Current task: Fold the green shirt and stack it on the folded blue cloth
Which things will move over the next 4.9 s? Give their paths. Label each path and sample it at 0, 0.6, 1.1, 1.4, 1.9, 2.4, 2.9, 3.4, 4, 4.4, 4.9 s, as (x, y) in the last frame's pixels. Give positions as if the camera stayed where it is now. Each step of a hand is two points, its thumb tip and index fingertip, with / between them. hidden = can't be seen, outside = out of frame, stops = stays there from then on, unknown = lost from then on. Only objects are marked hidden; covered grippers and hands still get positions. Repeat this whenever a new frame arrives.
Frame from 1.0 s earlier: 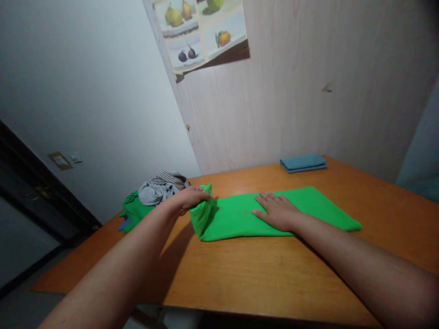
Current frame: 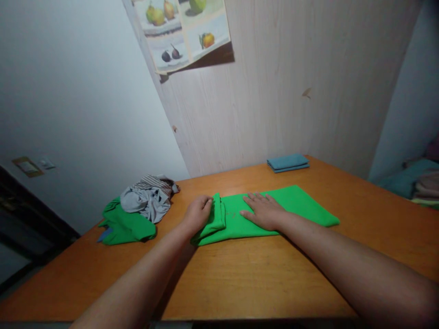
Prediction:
left hand: (213, 202)/(215, 205) (226, 209)/(217, 210) (220, 197)/(217, 203) (218, 196)/(218, 205) (235, 211)/(232, 201) (218, 196)/(221, 200) (203, 243)/(211, 230) (203, 242)/(215, 228) (226, 210)/(229, 206) (239, 219)/(235, 206) (242, 221)/(236, 206)

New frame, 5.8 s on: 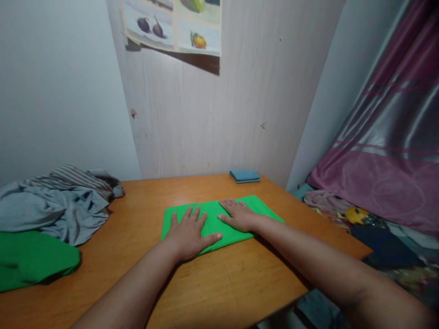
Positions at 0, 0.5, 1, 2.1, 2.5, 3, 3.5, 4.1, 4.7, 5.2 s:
bright green shirt: (222, 223) (224, 221) (226, 222) (218, 223) (209, 225) stops
right hand: (219, 218)/(220, 202) (233, 214)/(236, 203) (261, 201)/(268, 205) (243, 200)/(242, 199) (218, 216)/(218, 214) (217, 205)/(214, 206) (208, 213)/(208, 204) (222, 206)/(219, 204) (223, 239)/(217, 237) (217, 219)/(214, 221)

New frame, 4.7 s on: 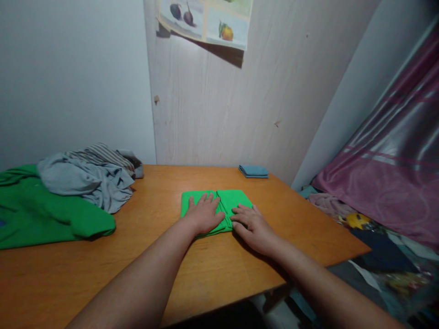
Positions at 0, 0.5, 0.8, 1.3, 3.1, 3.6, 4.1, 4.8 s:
bright green shirt: (221, 210) (219, 211) (218, 212) (221, 211) (201, 200) (200, 207) (213, 211) (222, 213)
right hand: (235, 223)/(229, 221) (231, 205)/(226, 207) (220, 200)/(219, 193) (227, 210)/(224, 201) (204, 213)/(204, 210) (196, 233)/(193, 228) (238, 229)/(229, 215) (242, 232)/(242, 231)

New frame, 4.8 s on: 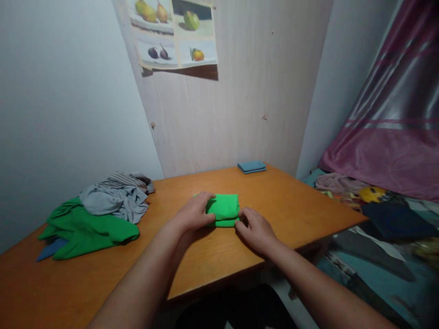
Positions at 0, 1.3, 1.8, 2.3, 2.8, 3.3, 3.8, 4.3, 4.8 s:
left hand: (210, 215)/(214, 200) (222, 223)/(227, 206) (221, 225)/(231, 209) (230, 228)/(232, 210) (191, 205)/(195, 203) (196, 205)/(191, 215) (193, 222)/(186, 225) (192, 223)/(187, 223) (193, 207)/(194, 207)
right hand: (239, 222)/(240, 221) (241, 207)/(240, 204) (235, 202)/(231, 202) (241, 191)/(236, 192) (218, 214)/(218, 200) (218, 201)/(219, 200) (218, 202)/(222, 196) (217, 201)/(223, 195) (212, 212)/(221, 195)

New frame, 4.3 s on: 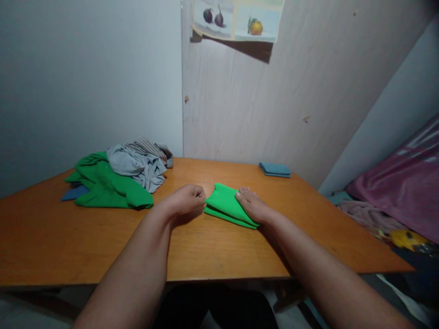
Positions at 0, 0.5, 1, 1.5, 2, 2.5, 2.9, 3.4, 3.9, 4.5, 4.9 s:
bright green shirt: (231, 206) (230, 206) (234, 207) (234, 202) (234, 200) (264, 261) (276, 300) outside outside outside outside
left hand: (206, 208)/(201, 208) (210, 192)/(211, 193) (235, 211)/(236, 198) (247, 226)/(249, 204) (240, 216)/(245, 208) (254, 230)/(258, 205) (256, 292)/(236, 252) outside outside outside outside
right hand: (235, 194)/(239, 190) (227, 203)/(238, 189) (235, 201)/(238, 190) unknown

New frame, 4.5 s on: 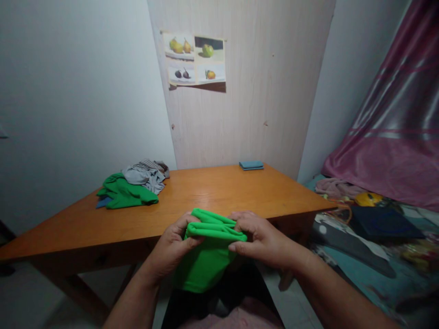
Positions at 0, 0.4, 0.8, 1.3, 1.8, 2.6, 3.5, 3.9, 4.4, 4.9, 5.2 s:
bright green shirt: (211, 249) (212, 252) (212, 253) (216, 262) (224, 255) (235, 243) (222, 242) (217, 242) (215, 240) (214, 232) (212, 226)
left hand: (203, 236)/(200, 235) (204, 234)/(198, 229) (209, 234)/(200, 225) (226, 247)/(217, 225) (228, 253)/(217, 230) (216, 243)/(213, 240) (221, 234)/(219, 229) (209, 234)/(210, 221) (205, 226)/(207, 215) (207, 210)/(208, 208) (205, 203)/(209, 206)
right hand: (231, 250)/(235, 245) (234, 245)/(245, 246) (237, 244)/(246, 244) (223, 250)/(215, 230) (233, 234)/(234, 231) (246, 219)/(247, 218) (243, 229)/(236, 205) (239, 235)/(236, 226) (240, 238)/(236, 216) (228, 219)/(221, 217) (226, 219)/(220, 220)

